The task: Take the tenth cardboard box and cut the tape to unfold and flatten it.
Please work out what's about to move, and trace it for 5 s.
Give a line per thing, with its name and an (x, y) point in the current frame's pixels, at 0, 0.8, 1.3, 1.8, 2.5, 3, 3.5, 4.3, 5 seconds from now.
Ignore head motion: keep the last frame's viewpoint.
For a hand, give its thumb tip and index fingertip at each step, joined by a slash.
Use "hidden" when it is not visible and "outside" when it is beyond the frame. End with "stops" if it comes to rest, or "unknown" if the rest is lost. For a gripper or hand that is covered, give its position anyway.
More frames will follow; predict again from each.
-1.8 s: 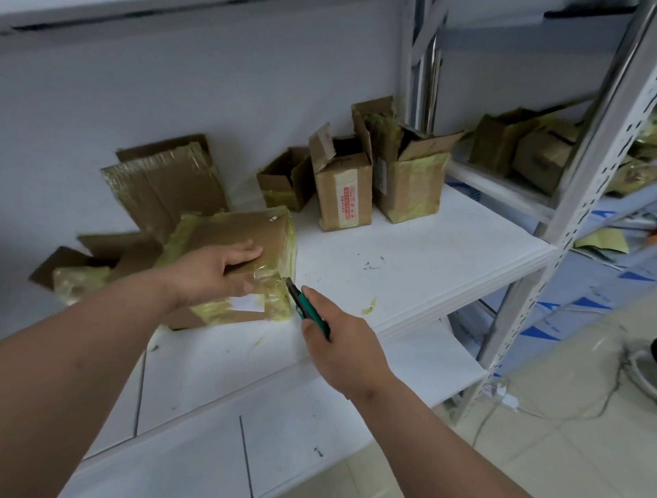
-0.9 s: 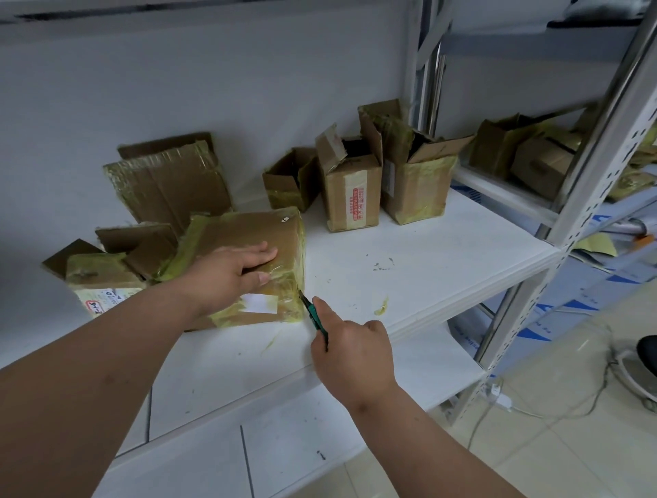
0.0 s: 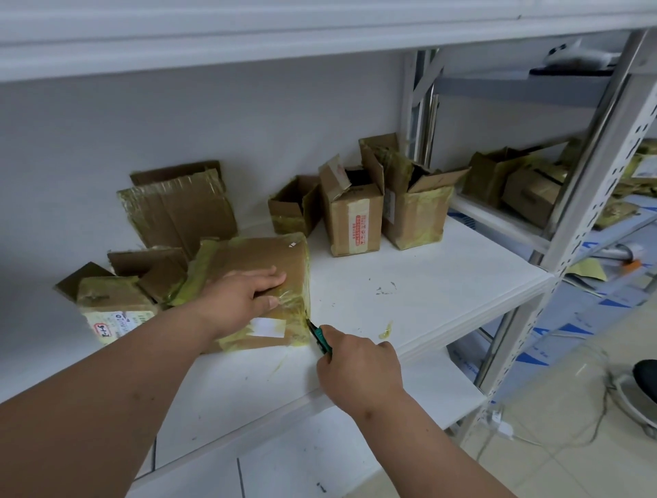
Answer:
flat brown cardboard box with yellow tape: (248, 289) (249, 289) (248, 289) (251, 287) (255, 276) stops
green and black utility knife: (323, 344) (323, 346) (325, 366) (333, 351) (344, 354) (322, 333) (322, 327) (311, 346) (318, 328)
left hand: (277, 295)/(286, 268) (277, 295)/(286, 268) (274, 294)/(284, 267) (277, 297)/(284, 270) (255, 307)/(272, 274) stops
right hand: (340, 353)/(327, 346) (339, 359)/(329, 343) (339, 376)/(334, 379) (342, 358)/(331, 335) (336, 324)/(326, 304) (323, 305)/(313, 287) (321, 303)/(314, 284) (314, 318)/(305, 295) (318, 308)/(309, 281)

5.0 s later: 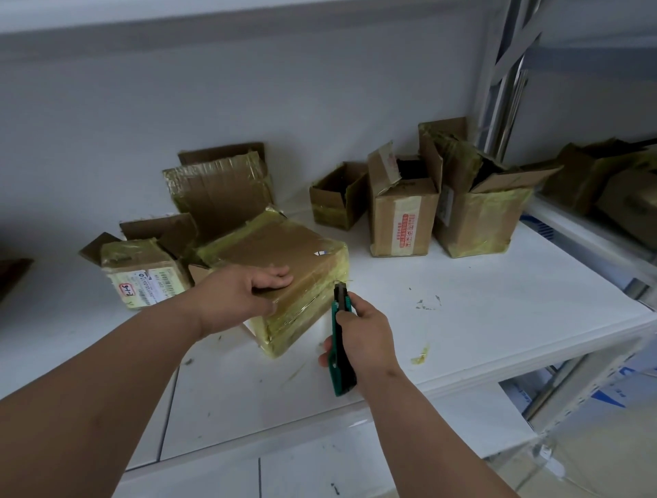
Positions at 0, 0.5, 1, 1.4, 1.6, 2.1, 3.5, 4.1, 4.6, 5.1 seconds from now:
green and black utility knife: (342, 340) (329, 359) (308, 397) (285, 433) (339, 396) (367, 350) (394, 325) stops
left hand: (275, 308)/(299, 273) (274, 310)/(299, 276) (274, 311)/(296, 277) (275, 311)/(296, 276) (272, 313)/(294, 276) (267, 309)/(274, 283) (283, 318)/(280, 261) (276, 322)/(274, 272) (259, 269)/(256, 260) (259, 268)/(255, 268)
right hand: (344, 318)/(338, 286) (329, 332)/(320, 301) (307, 366)/(284, 337) (273, 409)/(251, 373) (317, 369)/(298, 342) (368, 329)/(355, 302) (335, 283)/(337, 278) (363, 279)/(355, 269) (295, 297)/(327, 263) (337, 288)/(347, 258)

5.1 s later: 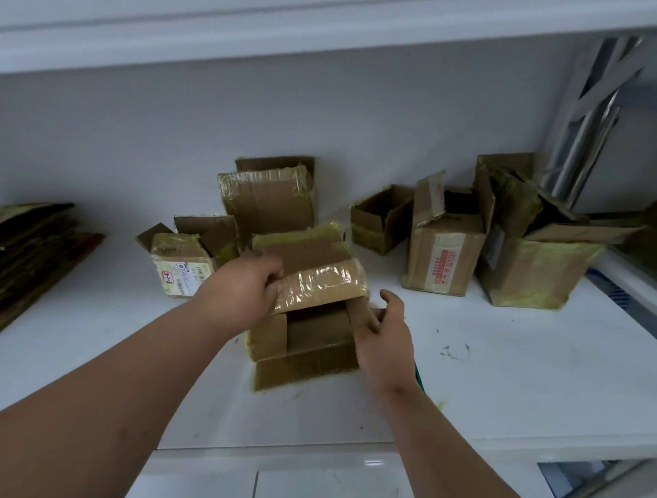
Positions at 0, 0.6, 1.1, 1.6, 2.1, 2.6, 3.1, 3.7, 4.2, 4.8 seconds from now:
flat brown cardboard box with yellow tape: (305, 296) (305, 297) (304, 309) (278, 334) (272, 344) (277, 351) (282, 351) (286, 353) (279, 351) (277, 353)
left hand: (282, 282)/(278, 281) (280, 333)/(278, 277) (238, 331)/(251, 254) (220, 367)/(243, 285) (229, 332)/(241, 303) (265, 374)/(270, 336) (282, 358)/(277, 320) (293, 332)/(288, 302) (272, 351)/(266, 308) (262, 376)/(276, 329)
right hand: (357, 316)/(374, 286) (362, 308)/(355, 294) (373, 305)/(350, 314) (358, 309)/(322, 335) (335, 383)/(326, 367) (304, 378)/(319, 333) (289, 362)/(320, 332) (291, 328)/(314, 295) (290, 319)/(307, 291) (283, 357)/(300, 326)

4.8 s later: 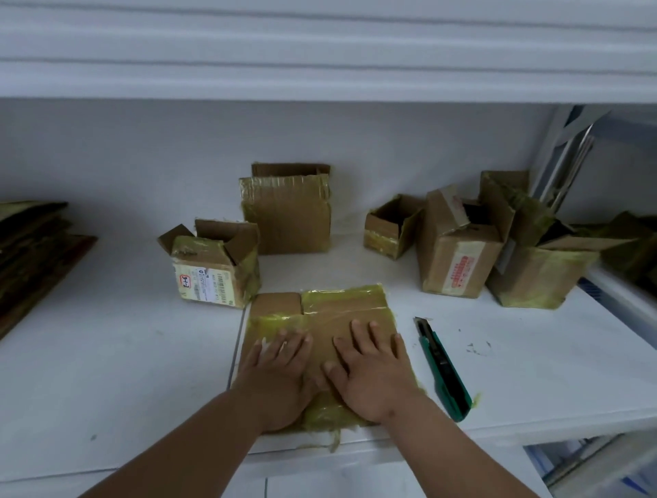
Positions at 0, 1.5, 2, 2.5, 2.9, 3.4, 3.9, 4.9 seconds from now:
flat brown cardboard box with yellow tape: (322, 355) (326, 346) (253, 317) (97, 314) (14, 281) (3, 218) (42, 251) (56, 259)
left hand: (325, 377)/(313, 333) (314, 394)/(291, 330) (104, 405)/outside outside outside outside outside outside
right hand: (329, 359)/(336, 329) (402, 357)/(404, 342) (276, 390)/(284, 376) (48, 374)/(45, 379) outside outside outside outside

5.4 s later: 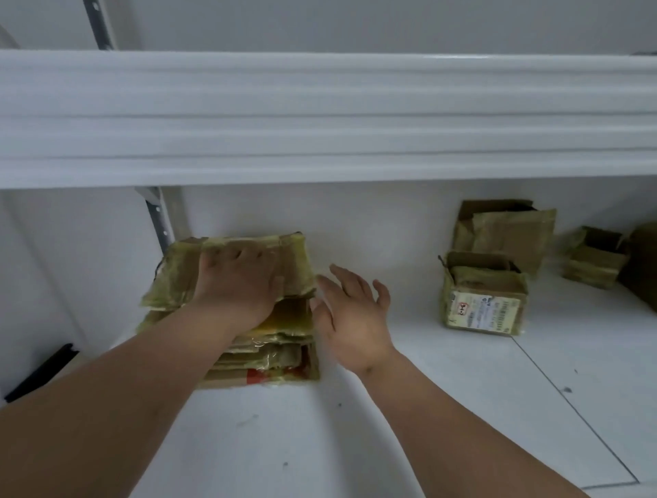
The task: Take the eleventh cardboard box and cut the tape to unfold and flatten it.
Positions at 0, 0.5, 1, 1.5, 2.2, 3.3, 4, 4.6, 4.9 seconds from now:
flat brown cardboard box with yellow tape: (234, 270) (220, 256) (220, 256) (220, 256) (220, 256) hidden hidden hidden hidden
small cardboard box with barcode label: (485, 296) (485, 296) (485, 296) (519, 285) (641, 360) (635, 349) (627, 346) stops
left hand: (281, 268)/(275, 254) (463, 305)/(446, 273) (468, 317)/(443, 283) (518, 312)/(487, 255) outside/(621, 323) outside/(628, 316) outside/(622, 316) outside/(624, 318) outside/(630, 326)
right hand: (319, 299)/(315, 281) (517, 345)/(508, 319) (540, 341)/(537, 316) (549, 311)/(544, 282) outside outside outside outside outside

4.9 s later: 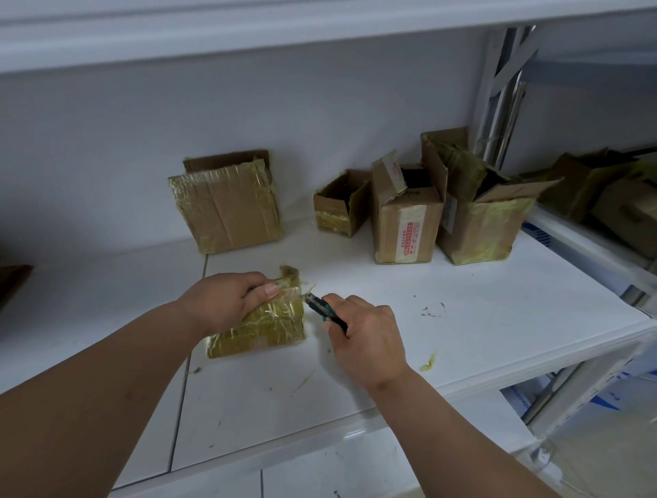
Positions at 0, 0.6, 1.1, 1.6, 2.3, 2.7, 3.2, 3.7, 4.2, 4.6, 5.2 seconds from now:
green and black utility knife: (330, 313) (325, 328) (355, 358) (348, 369) (328, 363) (311, 356) (283, 356) (308, 364) (304, 394) (311, 406) (355, 391)
small cardboard box with barcode label: (258, 316) (255, 311) (253, 308) (265, 315) (269, 313) (269, 310) (269, 309) (272, 306) (281, 303) (282, 302) (288, 308)
left hand: (274, 285)/(276, 289) (270, 274)/(270, 281) (265, 269)/(262, 277) (277, 297)/(272, 274) (276, 281)/(277, 273) (279, 279)/(278, 270) (279, 277)/(277, 270) (262, 314)/(268, 281) (270, 318)/(278, 285) (279, 314)/(282, 283) (292, 313)/(300, 277)
right hand: (332, 324)/(324, 304) (332, 339)/(324, 328) (354, 354)/(335, 346) (337, 338)/(335, 336) (321, 327)/(326, 318) (304, 322)/(315, 314) (295, 325)/(298, 322) (296, 328)/(301, 315) (286, 358)/(286, 343) (288, 369)/(291, 357) (345, 359)/(343, 336)

